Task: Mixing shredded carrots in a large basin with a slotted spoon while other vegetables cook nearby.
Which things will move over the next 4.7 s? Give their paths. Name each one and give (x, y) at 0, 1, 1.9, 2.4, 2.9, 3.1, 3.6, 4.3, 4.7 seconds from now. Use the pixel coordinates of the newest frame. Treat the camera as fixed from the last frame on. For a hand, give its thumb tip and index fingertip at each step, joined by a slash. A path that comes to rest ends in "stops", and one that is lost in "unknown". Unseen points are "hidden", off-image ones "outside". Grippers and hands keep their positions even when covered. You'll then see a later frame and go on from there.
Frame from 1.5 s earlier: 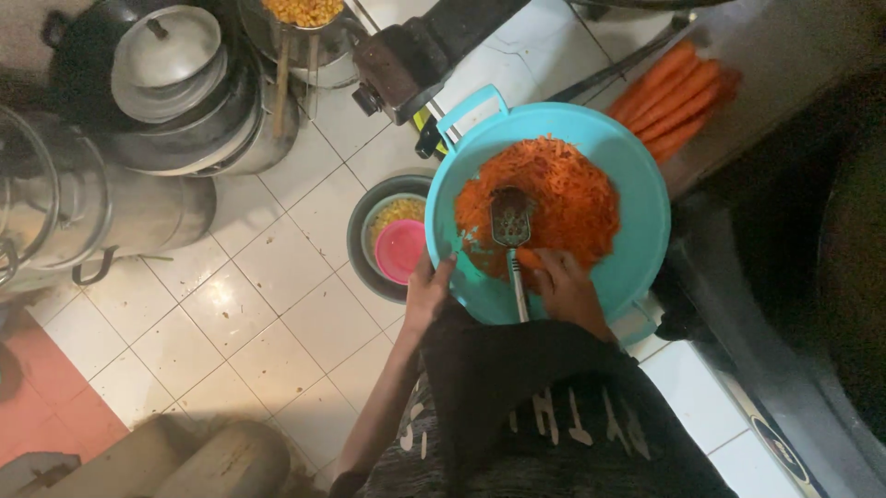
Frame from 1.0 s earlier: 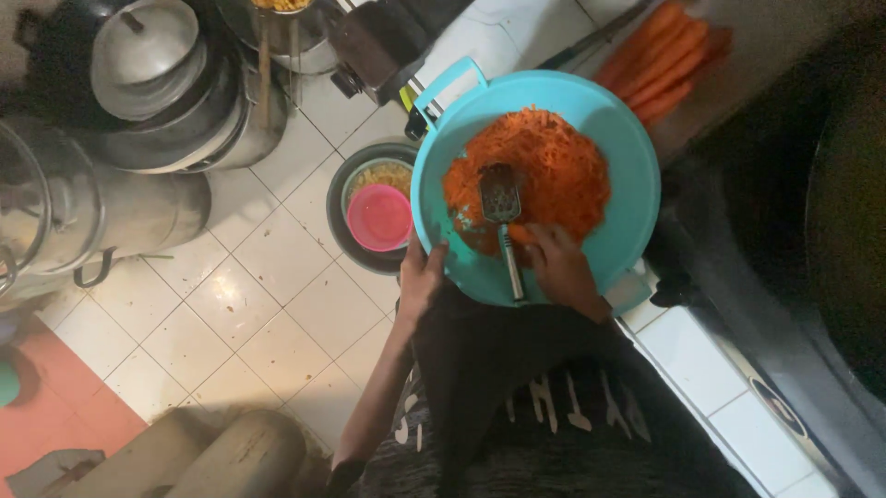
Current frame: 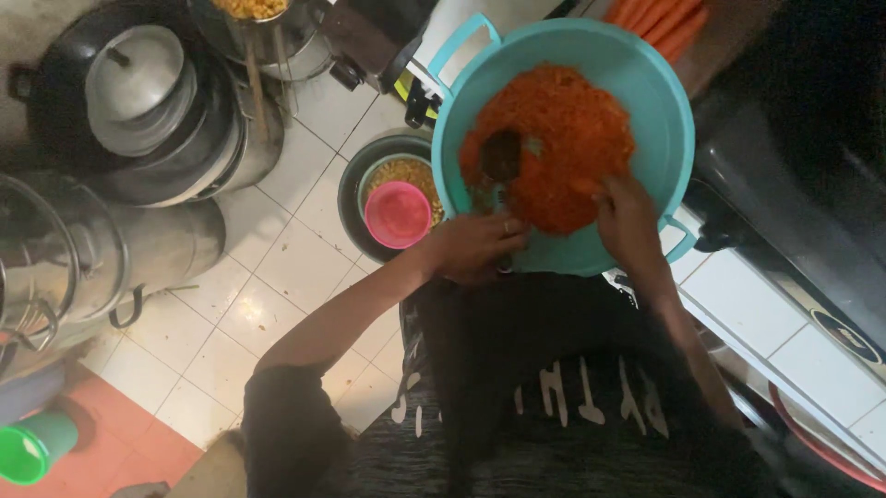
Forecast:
metal hand grater: (500, 174) (525, 174) (531, 188) (528, 184) (529, 182) (527, 176) stops
carrot piece: (592, 188) (530, 173) (531, 150) (528, 153) (531, 156) hidden hidden hidden hidden
left hand: (496, 264)/(528, 244) (554, 251)/(550, 244) (557, 254)/(553, 250) (555, 248)/(556, 250) (553, 248)/(556, 249) (559, 254)/(561, 254) (554, 252)/(560, 249) (549, 229)/(547, 231) (554, 239)/(555, 238)
right hand: (596, 197)/(597, 179) (539, 169)/(531, 159) (541, 162)/(536, 149) (529, 161)/(527, 149) (539, 148)/(542, 163) (531, 154)/(538, 157) (539, 136)/(539, 132) (535, 141)/(532, 134) (536, 148)/(530, 130)

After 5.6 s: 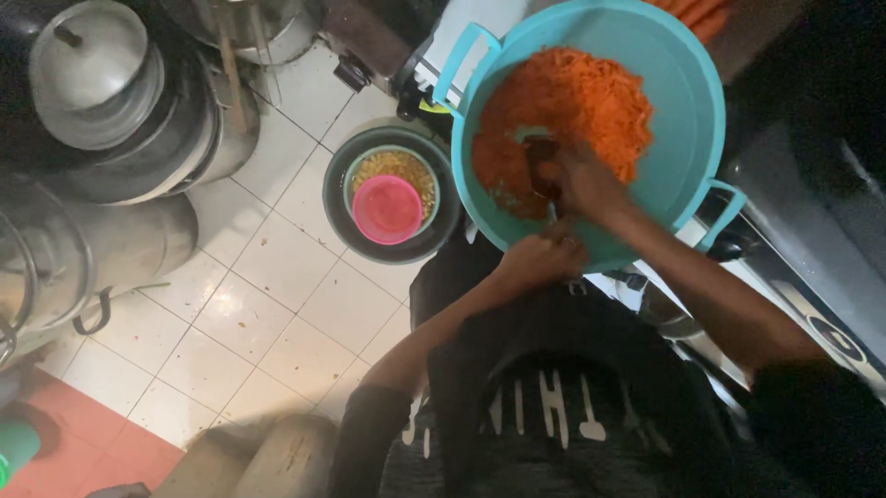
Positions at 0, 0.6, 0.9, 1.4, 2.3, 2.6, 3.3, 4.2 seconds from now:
carrot piece: (548, 170) (552, 180) (551, 147) (548, 169) (548, 146) (550, 154) (559, 157) (556, 173)
right hand: (556, 170)/(546, 151) (552, 181)/(562, 172) (563, 142)/(561, 146) (547, 153)/(554, 153) (554, 132)/(553, 129) (560, 157)/(559, 144) (561, 162)/(566, 143) (558, 177)/(555, 161)

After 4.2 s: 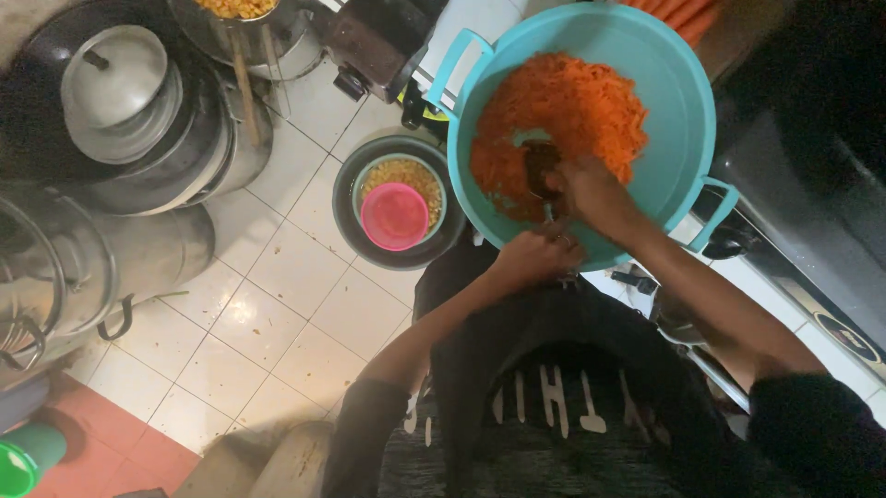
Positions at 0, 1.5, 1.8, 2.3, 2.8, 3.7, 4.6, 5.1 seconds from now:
left hand: (569, 250)/(573, 249) (571, 246)/(576, 246) (568, 249)/(574, 245) (574, 261)/(576, 249) (566, 251)/(572, 249) (551, 252)/(557, 249) (538, 252)/(553, 246) (536, 250)/(547, 248)
right hand: (555, 184)/(551, 168) (549, 154)/(548, 149) (549, 153)/(545, 154) (552, 177)/(550, 169) (547, 158)/(544, 147) (545, 140)/(536, 170) (523, 162)/(517, 157) (529, 148)/(523, 136)

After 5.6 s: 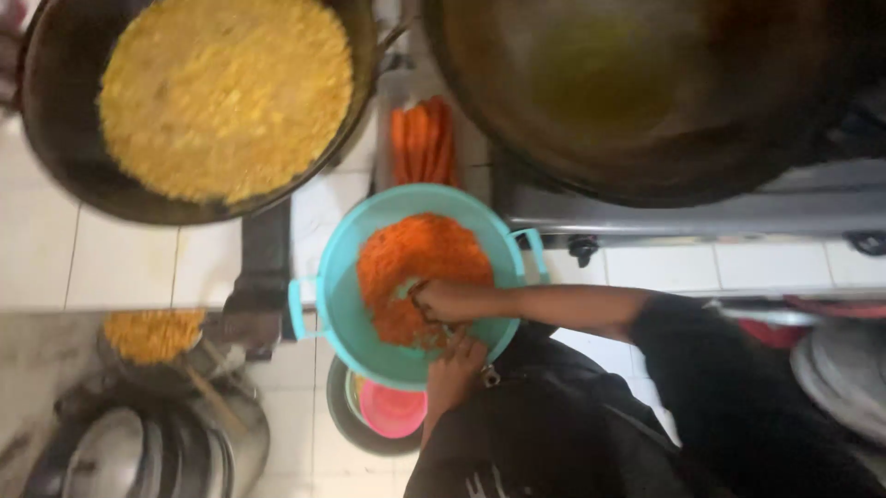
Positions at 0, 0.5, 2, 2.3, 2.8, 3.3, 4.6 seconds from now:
left hand: (474, 362)/(478, 354) (478, 345)/(485, 348) (496, 340)/(492, 341) (502, 342)/(500, 340) (504, 343)/(504, 339) (507, 343)/(507, 340) (514, 348)/(502, 335)
right hand: (427, 308)/(424, 313) (430, 297)/(417, 295) (420, 293)/(420, 295) (428, 293)/(420, 298) (444, 292)/(441, 294) (445, 307)/(442, 306) (426, 299)/(423, 291)

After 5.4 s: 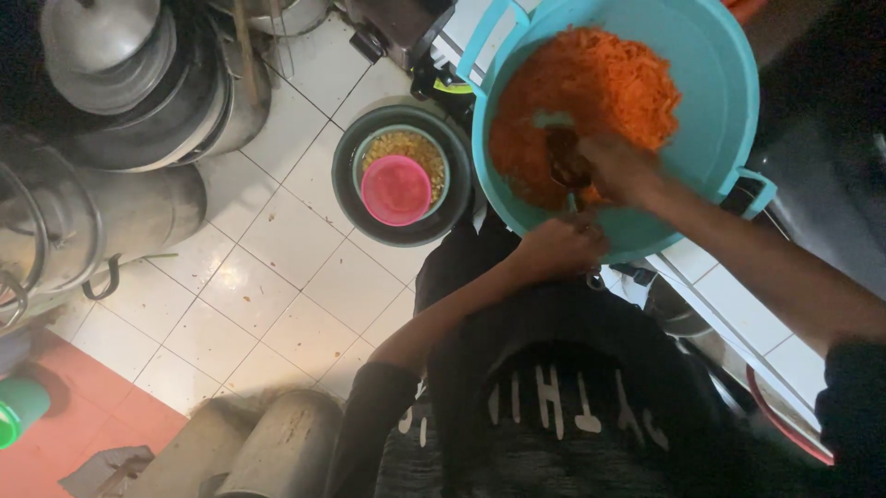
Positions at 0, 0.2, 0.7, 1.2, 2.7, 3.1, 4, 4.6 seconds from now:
left hand: (598, 257)/(600, 240) (601, 252)/(601, 239) (600, 259)/(603, 245) (593, 245)/(597, 240) (598, 262)/(602, 245) (599, 249)/(599, 241) (586, 241)/(595, 236) (591, 244)/(593, 236)
right hand: (592, 164)/(580, 146) (576, 129)/(571, 119) (587, 169)/(577, 156) (575, 142)/(550, 133) (575, 169)/(572, 159) (582, 175)/(574, 156) (567, 130)/(561, 125) (580, 148)/(569, 140)

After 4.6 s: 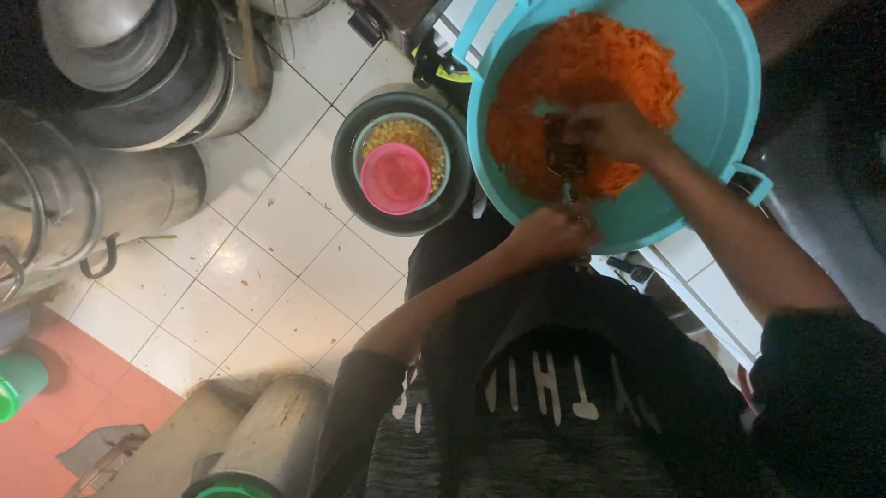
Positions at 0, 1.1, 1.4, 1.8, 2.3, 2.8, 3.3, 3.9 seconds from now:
right hand: (580, 139)/(569, 130) (573, 126)/(577, 124) (585, 151)/(579, 144) (572, 121)/(573, 117) (566, 123)/(555, 114) (579, 154)/(569, 150) (574, 144)/(576, 146) (569, 117)/(565, 111)

